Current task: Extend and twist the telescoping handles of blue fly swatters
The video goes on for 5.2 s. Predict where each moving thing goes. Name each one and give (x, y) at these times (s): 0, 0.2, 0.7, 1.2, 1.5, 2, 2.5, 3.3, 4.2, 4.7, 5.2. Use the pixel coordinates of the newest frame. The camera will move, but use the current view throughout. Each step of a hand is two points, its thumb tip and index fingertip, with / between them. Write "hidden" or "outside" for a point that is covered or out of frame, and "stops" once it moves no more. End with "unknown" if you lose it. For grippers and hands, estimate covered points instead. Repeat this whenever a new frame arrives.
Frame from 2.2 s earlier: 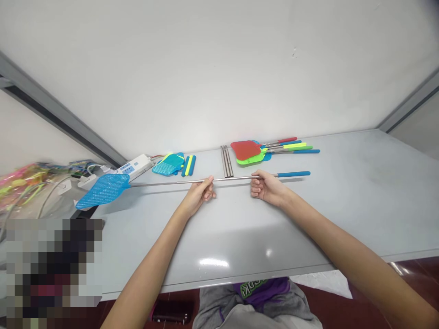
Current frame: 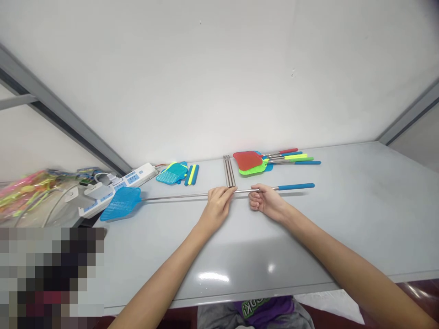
blue telescoping fly swatter: (207, 195) (208, 195) (196, 191) (190, 193) stops
left hand: (230, 198)/(239, 189) (226, 201)/(240, 190) (248, 193)/(250, 193) (245, 192)/(241, 195) (246, 193)/(238, 195) (242, 192)/(235, 194) (241, 192)/(234, 194) stops

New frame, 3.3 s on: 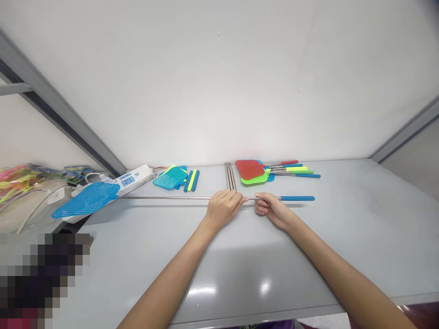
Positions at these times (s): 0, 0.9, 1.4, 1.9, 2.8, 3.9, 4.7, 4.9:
blue telescoping fly swatter: (193, 198) (191, 198) (190, 199) (190, 199) (202, 193) (201, 193) (195, 196) (195, 196)
left hand: (245, 201)/(236, 202) (245, 201)/(237, 202) (244, 201)/(236, 203) (241, 201)/(235, 202) (232, 195)/(234, 191) stops
right hand: (257, 194)/(268, 203) (258, 194)/(270, 204) (260, 194)/(272, 204) (260, 193)/(271, 204) (274, 186)/(283, 197) (271, 185)/(275, 194) (272, 181)/(281, 191) (277, 178)/(282, 191)

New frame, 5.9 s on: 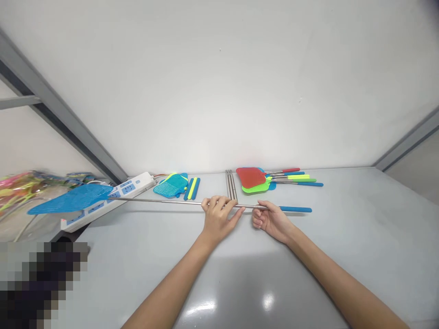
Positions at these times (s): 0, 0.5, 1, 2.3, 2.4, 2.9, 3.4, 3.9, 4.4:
blue telescoping fly swatter: (182, 203) (188, 202) (183, 204) (174, 204) (173, 204) (173, 205) (169, 207) stops
left hand: (240, 208)/(238, 205) (246, 209)/(248, 204) (248, 211)/(245, 207) (241, 209)/(234, 207) (241, 209)/(233, 208) (238, 209)/(230, 209) (236, 210)/(228, 209) stops
right hand: (260, 200)/(262, 213) (262, 200)/(266, 213) (261, 201)/(265, 213) (261, 202)/(272, 214) (262, 202)/(272, 215) (262, 202)/(272, 214) (263, 202)/(272, 215) (265, 203)/(274, 215) (266, 201)/(275, 212)

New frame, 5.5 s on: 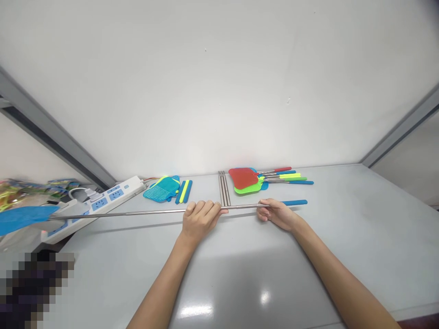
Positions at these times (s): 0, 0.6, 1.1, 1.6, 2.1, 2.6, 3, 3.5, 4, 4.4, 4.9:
blue telescoping fly swatter: (158, 212) (159, 212) (157, 213) (157, 214) (157, 213) (157, 213) (159, 214) (161, 213) (157, 209) (153, 205) (144, 213)
left hand: (223, 209)/(216, 208) (220, 209)/(215, 209) (216, 209)/(212, 209) (213, 209)/(211, 208) (211, 209)/(210, 208) (211, 208)/(209, 207) (210, 208)/(209, 208) (211, 207)/(208, 207) (211, 204)/(211, 204) (212, 204)/(213, 202) (241, 228)/(248, 220)
right hand: (262, 201)/(272, 211) (263, 200)/(273, 210) (264, 200)/(274, 211) (266, 199)/(276, 210) (268, 198)/(278, 210) (271, 197)/(281, 209) (272, 196)/(284, 207) (274, 196)/(287, 207) (272, 195)/(274, 208) (270, 197)/(269, 210) (268, 198)/(271, 210)

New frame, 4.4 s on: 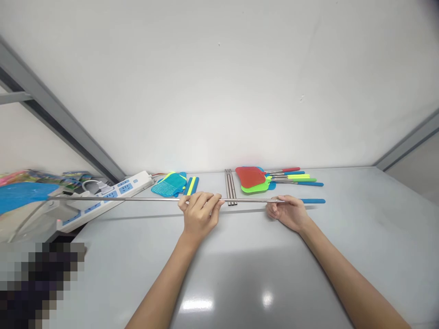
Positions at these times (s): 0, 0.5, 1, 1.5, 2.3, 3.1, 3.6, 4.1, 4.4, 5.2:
blue telescoping fly swatter: (163, 199) (154, 207) (152, 208) (151, 205) (156, 206) (158, 206) (161, 205) (161, 205) (173, 205) (162, 205)
left hand: (220, 201)/(221, 199) (249, 226)/(257, 219) (228, 201)/(239, 197) (224, 188)/(223, 211) (211, 193)/(207, 213) (208, 192)/(204, 211) (205, 189)/(203, 210) (210, 188)/(213, 205) (198, 187)/(202, 200) (190, 185)/(191, 202)
right hand: (279, 196)/(278, 210) (277, 197)/(279, 210) (276, 198)/(278, 210) (270, 200)/(274, 213) (267, 206)/(278, 217) (271, 205)/(283, 215) (274, 203)/(287, 214) (277, 200)/(287, 214) (288, 193)/(296, 210) (276, 199)/(288, 212)

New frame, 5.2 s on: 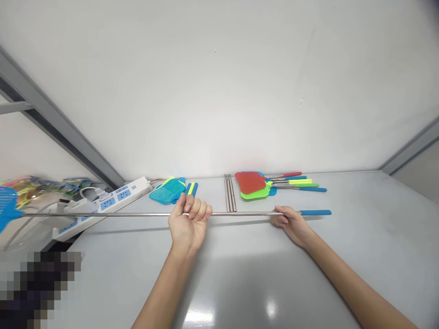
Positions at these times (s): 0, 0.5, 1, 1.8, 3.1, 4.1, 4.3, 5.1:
blue telescoping fly swatter: (156, 215) (163, 214) (181, 218) (209, 221) (262, 221) (275, 224) (275, 223) (280, 218)
left hand: (186, 193)/(187, 211) (184, 194)/(186, 211) (200, 199)/(203, 212) (220, 205)/(226, 215) (232, 213)/(238, 221) (242, 217)/(245, 231) (242, 217)/(244, 230) (226, 209)/(232, 221)
right hand: (276, 207)/(289, 220) (280, 205)/(292, 218) (276, 207)/(277, 220) (278, 209)/(271, 210) (273, 212)/(266, 220) (271, 216)/(263, 225) (272, 217)/(264, 225) (279, 211)/(273, 216)

